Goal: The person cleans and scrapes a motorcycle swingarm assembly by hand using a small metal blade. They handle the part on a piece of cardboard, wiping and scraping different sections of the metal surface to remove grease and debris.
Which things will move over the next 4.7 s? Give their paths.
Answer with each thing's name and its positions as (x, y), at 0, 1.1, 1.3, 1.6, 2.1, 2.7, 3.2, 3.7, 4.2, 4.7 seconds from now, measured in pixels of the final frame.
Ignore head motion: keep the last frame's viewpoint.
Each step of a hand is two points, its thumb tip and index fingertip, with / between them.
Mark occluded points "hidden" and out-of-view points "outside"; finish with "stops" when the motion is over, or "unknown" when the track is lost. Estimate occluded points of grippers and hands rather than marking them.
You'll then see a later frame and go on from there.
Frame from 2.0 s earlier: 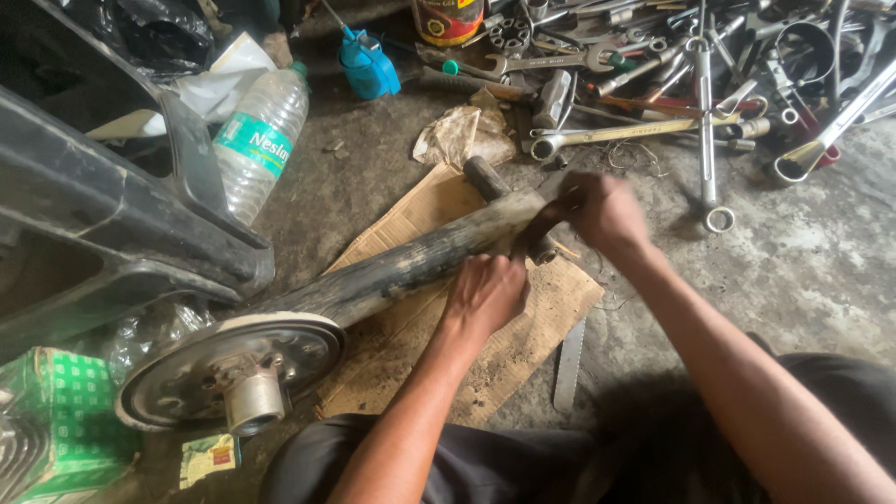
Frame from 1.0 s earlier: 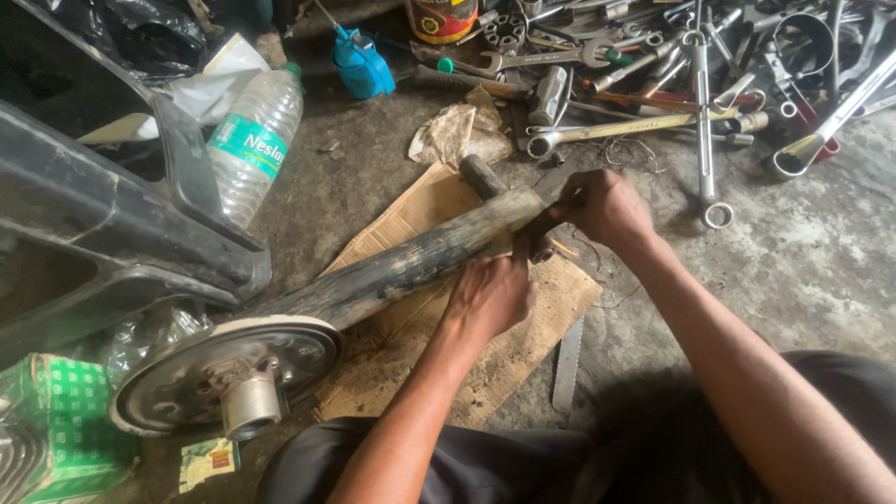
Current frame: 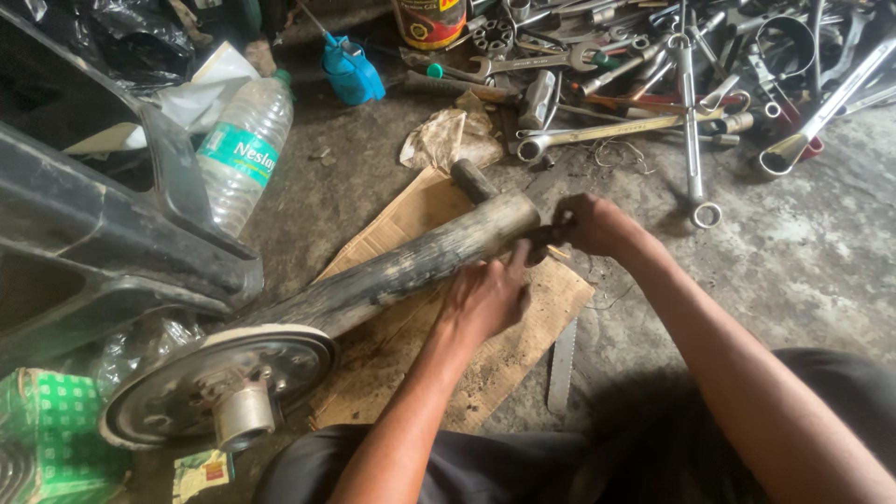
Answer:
dark strip of sandpaper: (539, 235) (531, 243) (538, 237) (541, 237) (538, 243) (522, 251) (543, 240) (540, 240) (524, 243) (514, 252)
left hand: (511, 281)/(519, 246) (509, 271)/(516, 244) (498, 272)/(519, 238) (511, 272)/(522, 234) (504, 271)/(518, 247) (508, 276)/(510, 248) (514, 280)/(518, 252) (517, 274)/(523, 238) (494, 266)/(505, 253) (503, 274)/(513, 257)
right hand: (553, 231)/(553, 231) (543, 241)/(545, 239) (546, 239)/(552, 239) (544, 241)/(552, 241) (543, 246)/(549, 238) (537, 242)/(539, 240) (553, 237)/(560, 241) (549, 243)/(558, 242) (542, 238)/(541, 234) (529, 243)/(534, 242)

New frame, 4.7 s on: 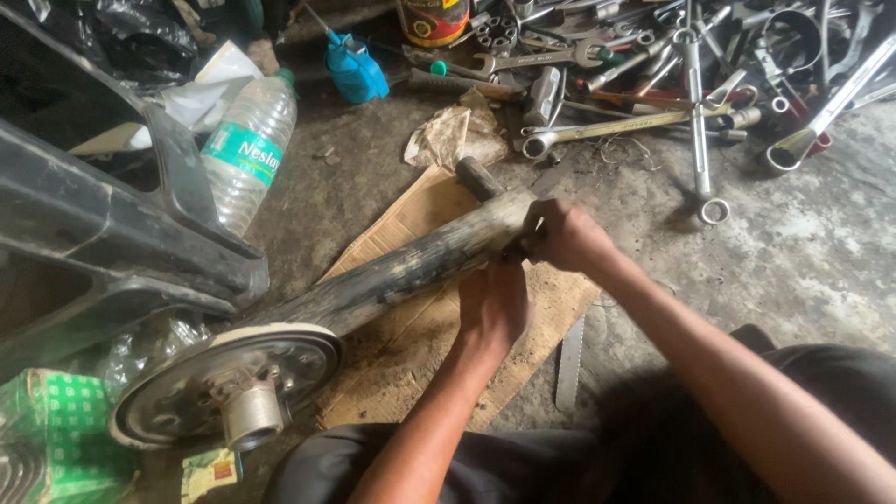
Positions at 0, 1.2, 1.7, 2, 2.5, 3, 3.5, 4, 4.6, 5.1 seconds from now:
dark strip of sandpaper: (515, 248) (544, 257) (527, 248) (527, 240) (531, 236) (529, 236) (532, 241) (534, 241) (525, 241) (522, 244)
left hand: (504, 270)/(514, 253) (497, 237)/(522, 248) (514, 242)/(517, 247) (511, 232)/(519, 251) (528, 230)/(513, 277) (456, 281)/(421, 231) (461, 276)/(428, 231) (460, 272)/(427, 227) stops
right hand: (530, 239)/(535, 237) (533, 218)/(536, 253) (528, 236)/(539, 245) (539, 252)/(550, 239) (521, 250)/(541, 225) (513, 252)/(537, 229) (527, 243)/(541, 229) (574, 223)/(547, 227) (525, 237)/(536, 234) (527, 222)/(521, 251)

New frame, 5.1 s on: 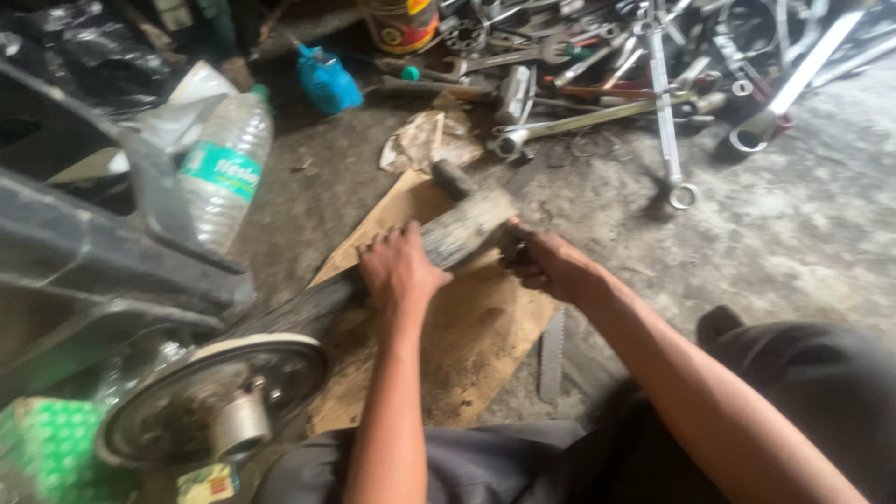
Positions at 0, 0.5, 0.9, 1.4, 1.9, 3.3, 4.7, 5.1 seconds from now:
dark strip of sandpaper: (510, 242) (513, 239) (516, 240) (508, 242) (515, 237) (507, 242) (520, 230) (471, 226)
left hand: (450, 277)/(409, 232) (451, 274)/(415, 231) (453, 276)/(416, 233) (455, 279)/(416, 228) (452, 275)/(412, 227) (451, 277)/(413, 231) (440, 273)/(413, 227) (428, 256)/(415, 219)
right hand: (513, 221)/(508, 249) (506, 224)/(501, 247) (510, 231)/(503, 243) (503, 240)/(522, 248) (503, 231)/(505, 244) (503, 246)/(509, 246) (514, 229)/(533, 226) (468, 245)/(490, 183)

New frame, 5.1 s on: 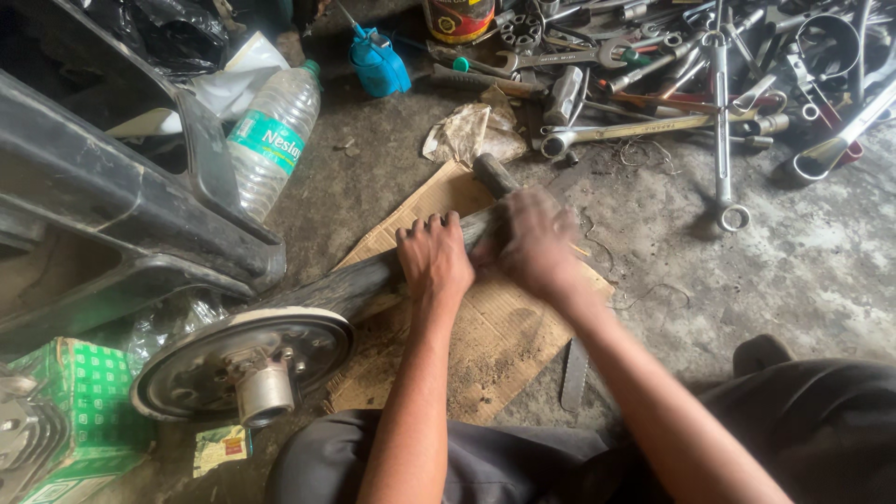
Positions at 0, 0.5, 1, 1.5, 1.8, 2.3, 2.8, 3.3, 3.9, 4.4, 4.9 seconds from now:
dark strip of sandpaper: (504, 224) (505, 219) (451, 238) (470, 247) (484, 244) (484, 268) (489, 271) (497, 271) (539, 252) (547, 218) (512, 215)
left hand: (456, 250)/(447, 211) (449, 262)/(444, 215) (399, 306)/(375, 263) (406, 305)/(382, 269) (408, 304)/(383, 266) (405, 305)/(380, 269) (408, 305)/(386, 269) stops
right hand: (499, 243)/(529, 182) (481, 237)/(505, 194) (416, 281)/(432, 222) (448, 270)/(480, 218) (435, 302)/(467, 246) (460, 312)/(478, 257) (487, 300)/(490, 265) (475, 295)/(485, 272) (532, 243)/(528, 249) (546, 222)/(538, 216) (508, 219)/(499, 210)

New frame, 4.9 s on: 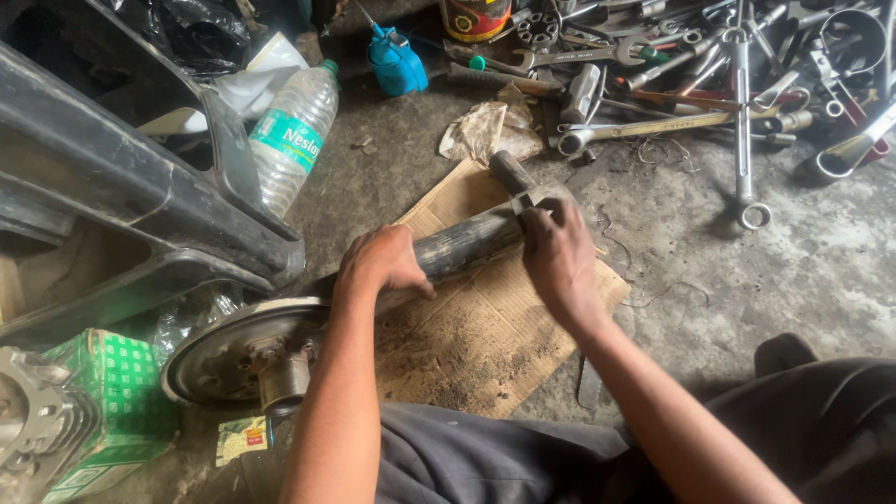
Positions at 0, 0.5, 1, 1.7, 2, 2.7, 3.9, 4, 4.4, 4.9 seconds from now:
dark strip of sandpaper: (528, 207) (534, 206) (552, 191) (485, 213) (540, 194) (566, 186) (617, 204) (590, 211) (567, 228) (568, 226)
left hand: (426, 297)/(405, 263) (428, 296)/(404, 262) (425, 298)/(407, 261) (422, 297)/(407, 262) (422, 299)/(403, 263) (425, 297)/(416, 256) (434, 290)/(420, 240) (436, 286)/(421, 238) (437, 293)/(428, 237) (437, 293)/(429, 234)
right hand: (524, 211)/(515, 202) (508, 258)/(536, 197) (529, 202)/(559, 170) (463, 249)/(465, 222) (519, 202)/(543, 178) (558, 196)/(559, 189) (620, 201)/(617, 214) (593, 204)/(587, 217) (576, 226)/(562, 229) (568, 226)/(559, 225)

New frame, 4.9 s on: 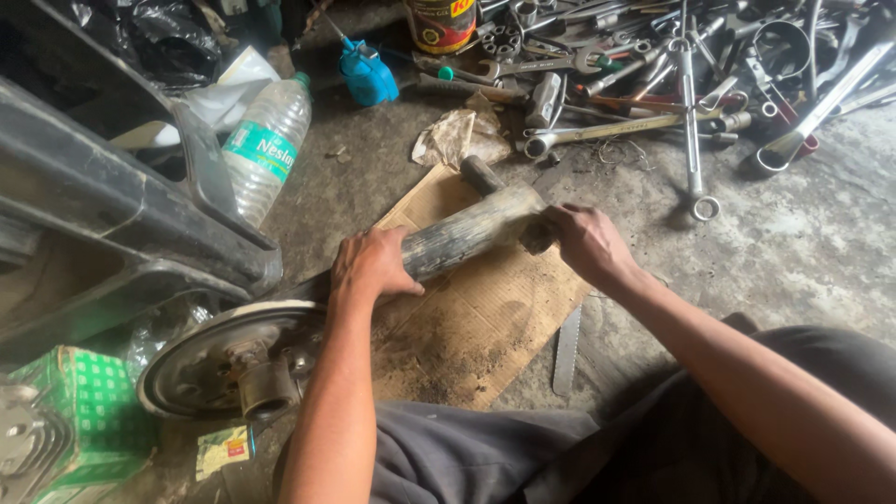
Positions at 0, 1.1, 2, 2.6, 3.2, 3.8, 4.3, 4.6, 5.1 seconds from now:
dark strip of sandpaper: (542, 224) (531, 224) (529, 226) (519, 239) (542, 225) (514, 227) (515, 243) (607, 195) (539, 230)
right hand: (542, 224)/(534, 224) (530, 232)/(517, 231) (531, 251)/(515, 238) (514, 257)/(515, 259) (529, 231)/(540, 234) (508, 245)/(509, 246) (508, 261)/(501, 264) (599, 190)/(595, 196) (538, 221)/(534, 226)

